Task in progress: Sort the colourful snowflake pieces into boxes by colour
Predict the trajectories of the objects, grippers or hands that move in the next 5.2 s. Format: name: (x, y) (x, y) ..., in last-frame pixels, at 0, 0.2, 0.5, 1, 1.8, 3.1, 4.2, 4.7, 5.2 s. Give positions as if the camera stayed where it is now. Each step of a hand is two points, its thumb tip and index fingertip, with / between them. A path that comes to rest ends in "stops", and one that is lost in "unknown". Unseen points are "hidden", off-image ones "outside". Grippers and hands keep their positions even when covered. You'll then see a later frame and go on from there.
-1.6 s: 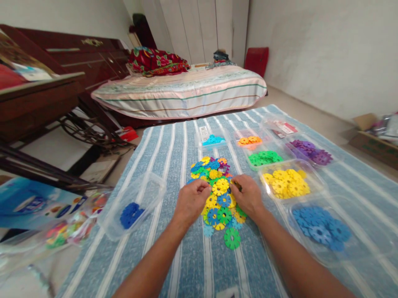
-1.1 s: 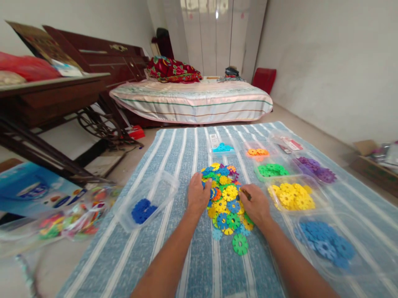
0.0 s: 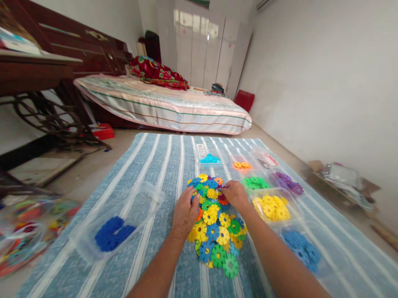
large purple snowflake piece: (221, 189) (223, 190) (242, 185) (288, 176) hidden hidden hidden hidden hidden
yellow snowflake piece: hidden hidden hidden hidden hidden (239, 206) (232, 217) (270, 205) hidden
right hand: (224, 188)/(224, 190) (228, 188)/(227, 191) (246, 181)/(247, 184) (295, 167)/(295, 170) (213, 217)/(215, 215) (233, 203)/(230, 205) (231, 217)/(229, 225) (264, 200)/(263, 198) (218, 223)/(219, 219)

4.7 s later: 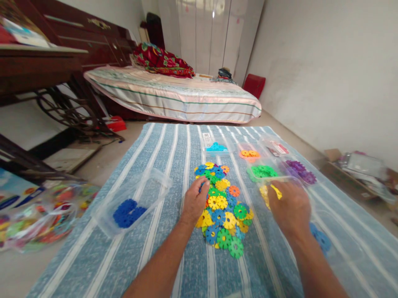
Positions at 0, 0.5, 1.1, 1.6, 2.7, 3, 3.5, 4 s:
yellow snowflake piece: (229, 220) (229, 220) (229, 220) (228, 221) (286, 191) hidden hidden hidden
left hand: (207, 183)/(209, 179) (209, 183)/(211, 179) (207, 182)/(209, 178) (202, 179)/(204, 176) (205, 186)/(205, 179) (207, 192)/(208, 187) (206, 194)/(208, 190) (205, 182)/(203, 185)
right hand: (270, 186)/(269, 184) (222, 208)/(224, 204) (269, 187)/(266, 193) (223, 207)/(225, 208) (279, 186)/(281, 184) (239, 205)/(238, 207) (242, 201)/(239, 205) (244, 201)/(239, 202)

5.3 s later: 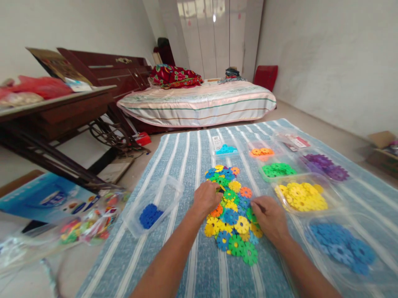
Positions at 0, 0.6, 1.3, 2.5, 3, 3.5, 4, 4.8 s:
purple snowflake piece: hidden hidden hidden (226, 172) (233, 173) (233, 173) (252, 196) hidden
left hand: (219, 194)/(220, 196) (216, 193)/(215, 195) (157, 201)/(155, 205) (239, 206)/(237, 188) (229, 178)/(233, 173) (232, 177)/(234, 180) (239, 199)/(237, 187) (225, 185)/(220, 176)
right hand: (253, 203)/(251, 207) (254, 203)/(251, 206) (254, 203)/(251, 207) (252, 202)/(249, 205) (252, 201)/(249, 205) (253, 197)/(248, 196) (260, 196)/(256, 198) (278, 164)/(276, 162)

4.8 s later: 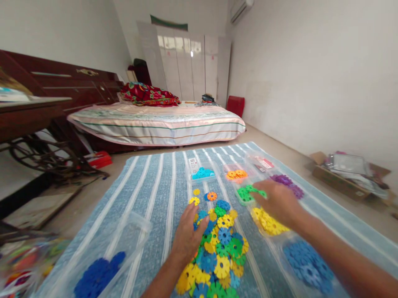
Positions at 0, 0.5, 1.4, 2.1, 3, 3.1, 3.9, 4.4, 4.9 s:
left hand: (205, 218)/(199, 206) (204, 204)/(207, 199) (195, 224)/(197, 211) (192, 220)/(194, 210) (188, 220)/(193, 212) stops
right hand: (254, 192)/(253, 188) (210, 202)/(208, 200) (214, 235)/(214, 228) (214, 256)/(212, 252) (209, 249)/(211, 250) (211, 251)/(215, 255) (214, 221)/(213, 226) (235, 199)/(234, 197) (207, 235)/(208, 234)

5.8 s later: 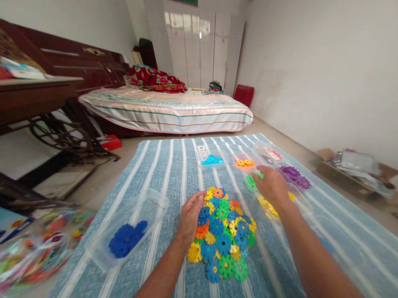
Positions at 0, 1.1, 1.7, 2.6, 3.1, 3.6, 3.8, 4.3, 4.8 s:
blue snowflake piece: hidden (216, 202) (231, 199) (326, 248) hidden hidden hidden hidden hidden
right hand: (253, 174)/(255, 170) (219, 203)/(218, 208) (231, 196)/(228, 204) (306, 238)/(306, 235) (233, 233)/(231, 234) (215, 228)/(215, 226) (232, 222)/(227, 223) (281, 241)/(279, 234) (244, 228)/(242, 231)

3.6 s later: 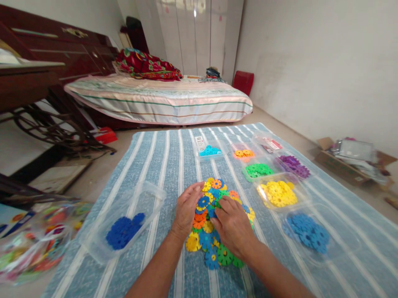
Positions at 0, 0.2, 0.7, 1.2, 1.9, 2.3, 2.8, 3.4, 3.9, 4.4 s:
blue snowflake piece: hidden hidden (242, 217) (241, 214) (321, 232) hidden hidden hidden hidden hidden
yellow snowflake piece: hidden hidden hidden hidden (240, 212) (240, 212) (242, 214) (272, 194) hidden hidden
right hand: (213, 218)/(213, 217) (230, 213)/(225, 214) (280, 230)/(277, 224) (242, 218)/(240, 221) (307, 221)/(308, 222) (244, 219)/(243, 222) (238, 217)/(239, 215) (267, 194)/(267, 189) (232, 220)/(236, 212) (232, 214)/(231, 215)

